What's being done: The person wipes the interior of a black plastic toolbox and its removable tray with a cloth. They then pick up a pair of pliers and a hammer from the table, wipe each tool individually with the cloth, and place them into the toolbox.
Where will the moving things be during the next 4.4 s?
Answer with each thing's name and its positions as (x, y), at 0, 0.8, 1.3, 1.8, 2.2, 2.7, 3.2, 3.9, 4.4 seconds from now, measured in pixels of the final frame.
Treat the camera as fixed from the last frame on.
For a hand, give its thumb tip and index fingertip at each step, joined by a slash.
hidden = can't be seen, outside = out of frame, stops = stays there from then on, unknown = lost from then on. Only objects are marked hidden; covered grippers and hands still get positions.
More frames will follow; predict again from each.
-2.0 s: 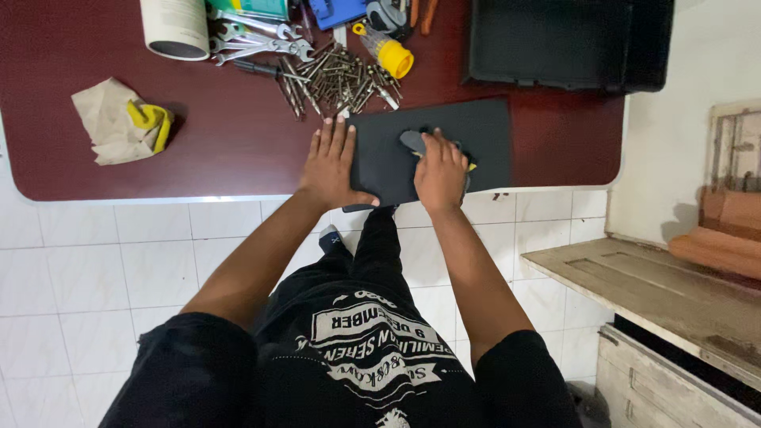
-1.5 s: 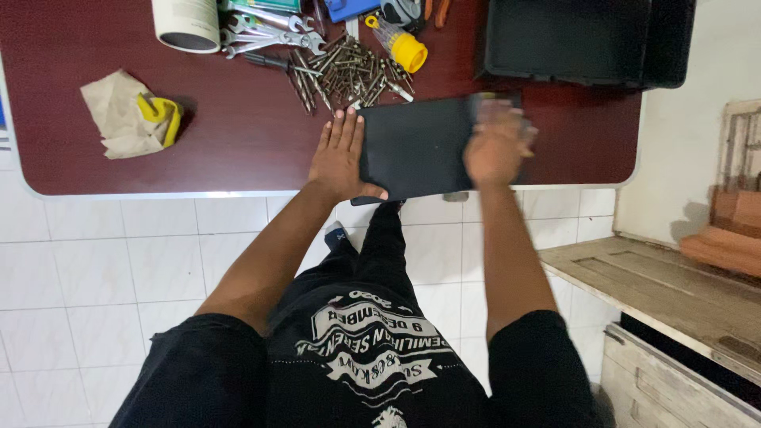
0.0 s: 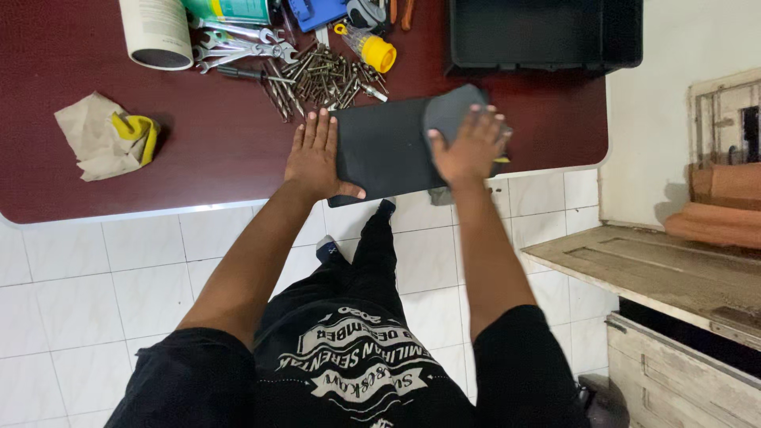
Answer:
grey and yellow cloth: (459, 122) (475, 164) (504, 121) (469, 139) (479, 109) (389, 150) (410, 97) (481, 135) (379, 147)
left hand: (363, 200)/(331, 118) (356, 213)/(331, 132) (392, 170)/(369, 125) (391, 133)/(363, 92) (400, 152)/(360, 98) (373, 144)/(348, 97) (368, 138)/(342, 95) (353, 134)/(335, 95) (358, 133)/(339, 94)
right hand: (432, 132)/(473, 103) (485, 177)/(481, 154) (513, 125)/(524, 103) (474, 154)/(474, 121) (484, 108)/(484, 108) (396, 149)/(393, 145) (421, 97)/(412, 83) (484, 128)/(506, 119) (387, 126)/(379, 120)

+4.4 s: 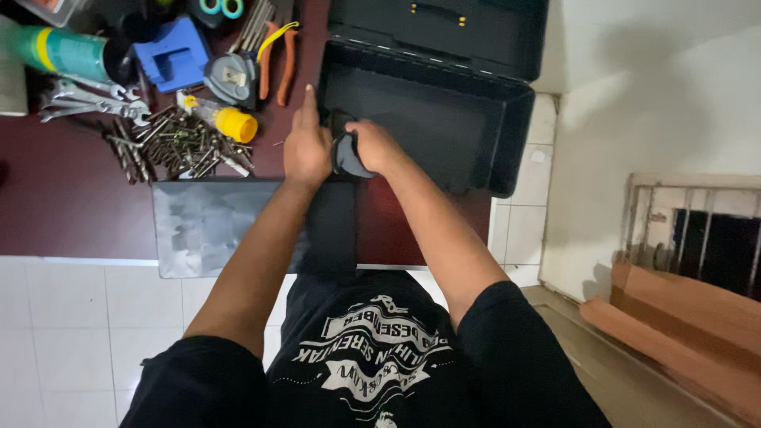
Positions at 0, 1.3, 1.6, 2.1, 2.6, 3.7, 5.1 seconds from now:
grey and yellow cloth: (348, 153) (317, 73) (310, 100) (375, 165) (537, 163) (452, 60) outside
left hand: (323, 130)/(306, 84) (319, 120)/(307, 94) (304, 117)/(289, 96) (329, 127)/(302, 95) (360, 151)/(321, 100) (383, 123)/(342, 48) (372, 115)/(355, 45)
right hand: (358, 132)/(352, 126) (317, 87)/(312, 70) (320, 126)/(310, 117) (370, 196)/(361, 176) (515, 184)/(534, 162) (452, 83)/(446, 55) (453, 16)/outside

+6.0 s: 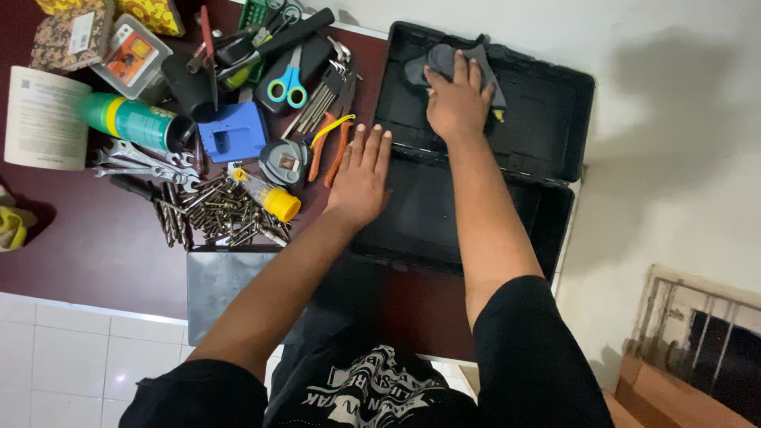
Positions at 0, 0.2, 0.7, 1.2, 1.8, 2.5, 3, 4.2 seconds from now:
grey and yellow cloth: (452, 74) (447, 83) (450, 100) (454, 110) (537, 141) (448, 124) (538, 124) (534, 125)
left hand: (388, 189)/(385, 131) (388, 191)/(386, 133) (378, 177)/(383, 133) (377, 181)/(382, 134) (370, 181)/(374, 132) (373, 189)/(374, 132) (379, 193)/(377, 132) (380, 192)/(374, 129)
right hand: (434, 92)/(430, 69) (408, 95)/(400, 52) (397, 111)/(395, 108) (401, 129)/(394, 123) (500, 161)/(507, 162) (406, 150)/(409, 144) (536, 122)/(535, 131) (460, 139)/(477, 137)

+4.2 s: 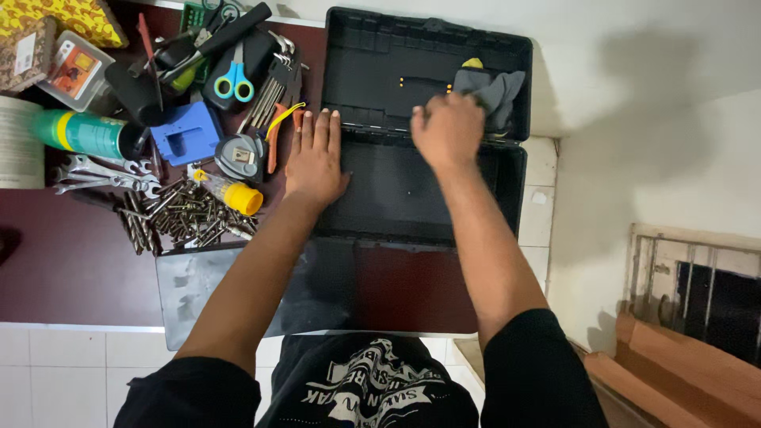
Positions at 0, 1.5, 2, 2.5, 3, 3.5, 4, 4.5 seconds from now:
grey and yellow cloth: (487, 93) (372, 87) (457, 101) (389, 70) (388, 81) (394, 85) (490, 86) (450, 84)
right hand: (418, 113)/(435, 111) (367, 117)/(376, 108) (469, 117)/(489, 114) (377, 105)/(371, 85) (383, 116)/(370, 111) (390, 112)/(381, 108) (485, 101)/(486, 86) (432, 112)/(434, 87)

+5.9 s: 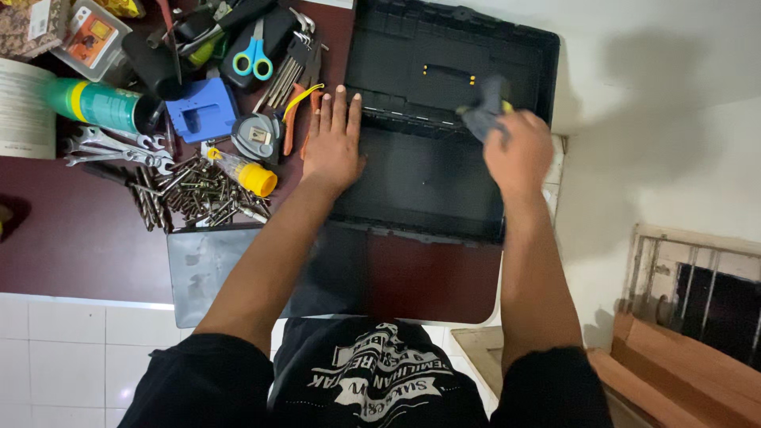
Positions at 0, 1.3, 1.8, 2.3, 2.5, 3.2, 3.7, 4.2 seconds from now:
grey and yellow cloth: (487, 112) (503, 176) (379, 179) (491, 168) (463, 179) (398, 216) (406, 226) (418, 216)
left hand: (362, 155)/(354, 93) (349, 140)/(353, 90) (350, 140)/(351, 90) (348, 138)/(350, 89) (352, 141)/(350, 90) (393, 237)/(379, 177) (376, 215)/(360, 214) (372, 189)/(359, 178)
right hand: (499, 132)/(501, 121) (472, 197)/(483, 187) (353, 202)/(355, 196) (445, 182)/(463, 170) (422, 196)/(431, 187) (410, 200)/(397, 191) (446, 200)/(438, 181) (459, 180)/(477, 195)

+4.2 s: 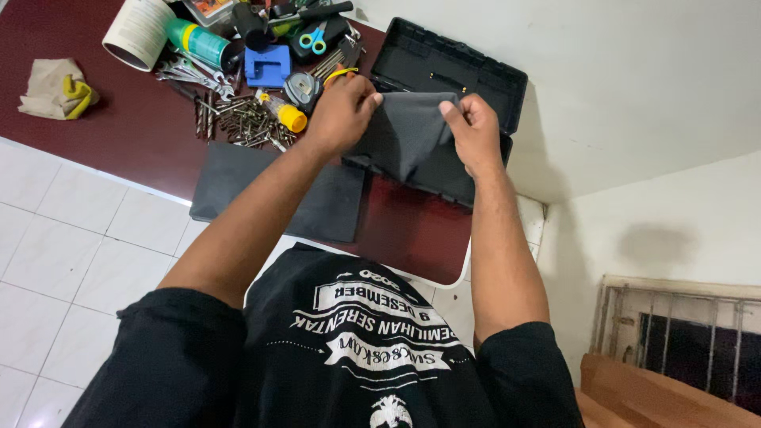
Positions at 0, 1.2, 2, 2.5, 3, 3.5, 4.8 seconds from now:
grey and yellow cloth: (410, 128) (395, 124) (410, 121) (369, 147) (385, 113) (373, 150) (387, 135)
left hand: (381, 94)/(371, 90) (365, 95)/(359, 102) (387, 138)/(380, 133) (349, 90)/(347, 81) (357, 43)/(358, 34) (344, 165)/(346, 156) (341, 120)/(335, 138)
right hand: (443, 106)/(454, 121) (450, 104)/(448, 99) (418, 125)/(412, 95) (430, 122)/(439, 111) (449, 83)/(456, 77) (413, 184)/(408, 177) (441, 105)/(443, 97)

